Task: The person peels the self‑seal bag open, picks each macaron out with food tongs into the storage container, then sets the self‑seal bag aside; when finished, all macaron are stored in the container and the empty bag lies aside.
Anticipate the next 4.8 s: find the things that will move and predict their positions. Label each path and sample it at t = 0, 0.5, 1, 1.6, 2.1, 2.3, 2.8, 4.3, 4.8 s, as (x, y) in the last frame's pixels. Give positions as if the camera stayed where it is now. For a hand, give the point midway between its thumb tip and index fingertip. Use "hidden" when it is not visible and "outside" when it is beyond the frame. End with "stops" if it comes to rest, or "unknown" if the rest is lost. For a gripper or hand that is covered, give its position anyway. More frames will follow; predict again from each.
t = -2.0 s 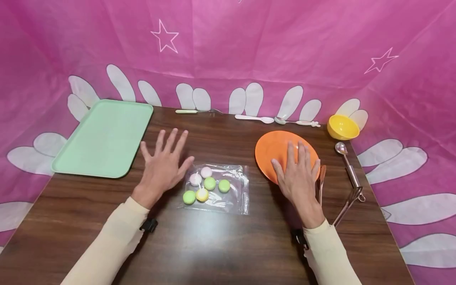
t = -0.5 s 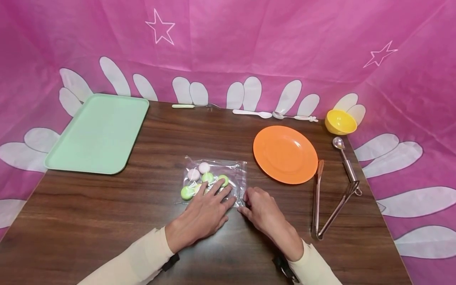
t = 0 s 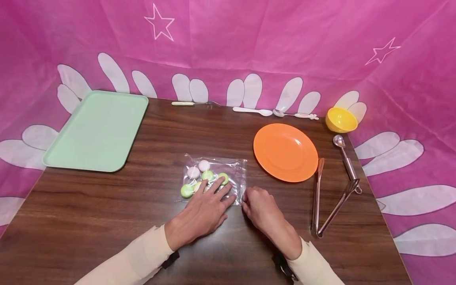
right hand: (249, 205) (251, 205) (252, 207) (252, 208) (254, 205) (254, 205) (253, 202) (259, 200) (271, 184)

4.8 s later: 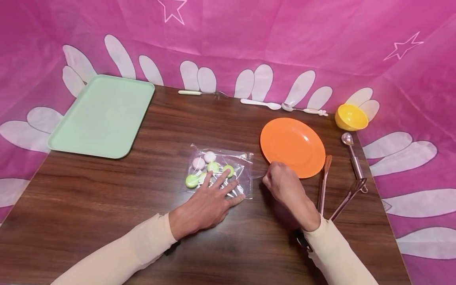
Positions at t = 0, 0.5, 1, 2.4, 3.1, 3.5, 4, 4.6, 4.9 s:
thin clear seal backing strip: (254, 177) (262, 160) (273, 148) (272, 197) stops
left hand: (241, 206) (242, 206) (241, 206) (241, 205) (246, 192) (253, 186) (245, 180) (240, 173) (244, 174)
right hand: (277, 179) (292, 163) (308, 152) (292, 231) (294, 217) (293, 217) (298, 214) (311, 210) (308, 207)

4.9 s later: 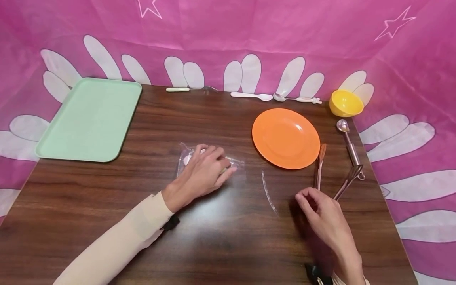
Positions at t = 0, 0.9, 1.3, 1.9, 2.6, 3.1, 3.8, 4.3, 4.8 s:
metal food tongs: (331, 184) (330, 184) (331, 184) (330, 185) (342, 191) (346, 196) (352, 194) (296, 193) (282, 194)
left hand: (234, 170) (232, 162) (234, 163) (231, 158) (230, 162) (230, 159) (228, 162) (230, 165) (230, 170)
right hand: (302, 200) (325, 201) (330, 207) (332, 202) (355, 208) (359, 214) (367, 212) (320, 207) (309, 209)

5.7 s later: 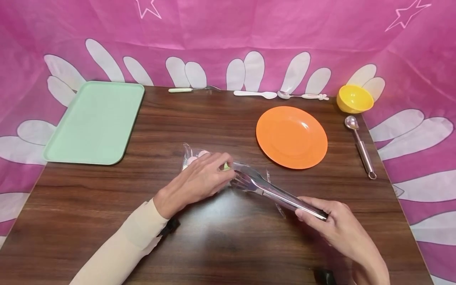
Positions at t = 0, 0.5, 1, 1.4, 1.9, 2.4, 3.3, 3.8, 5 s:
metal food tongs: (278, 193) (268, 188) (263, 191) (261, 190) (261, 189) (263, 189) (270, 193) (268, 191) (313, 165)
green macaron: (226, 167) (226, 167) (226, 167) (226, 167) hidden hidden (233, 171) (236, 171) (283, 139)
left hand: (234, 180) (235, 180) (234, 177) (237, 176) (236, 174) (233, 171) (232, 169) stops
right hand: (303, 211) (291, 201) (282, 202) (279, 201) (279, 202) (281, 203) (295, 210) (291, 209) (333, 181)

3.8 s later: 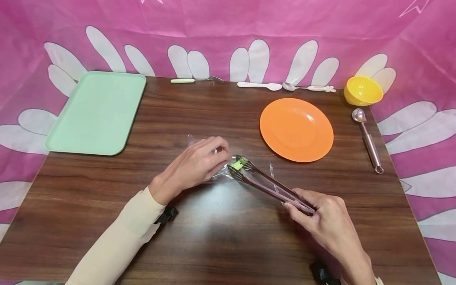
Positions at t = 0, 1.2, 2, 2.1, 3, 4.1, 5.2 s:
metal food tongs: (271, 184) (318, 159) (320, 156) (322, 157) (300, 188) (266, 184) (250, 179)
green macaron: (239, 164) (288, 132) stops
left hand: (233, 162) (232, 162) (233, 163) (234, 163) (233, 162) (238, 166) (242, 168)
right hand: (294, 203) (339, 175) (340, 172) (342, 173) (328, 206) (287, 198) (270, 192)

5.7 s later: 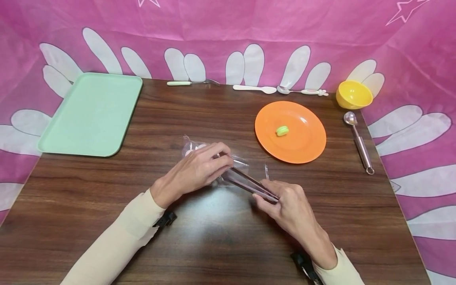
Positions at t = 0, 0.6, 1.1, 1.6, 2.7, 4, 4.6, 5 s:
metal food tongs: (241, 178) (250, 181) (270, 186) (295, 178) (319, 162) (284, 189) (266, 185) (256, 183)
green macaron: hidden hidden (237, 162) (258, 151) (287, 140) (283, 140) stops
right hand: (261, 194) (273, 195) (291, 200) (320, 196) (339, 179) (308, 203) (288, 199) (277, 195)

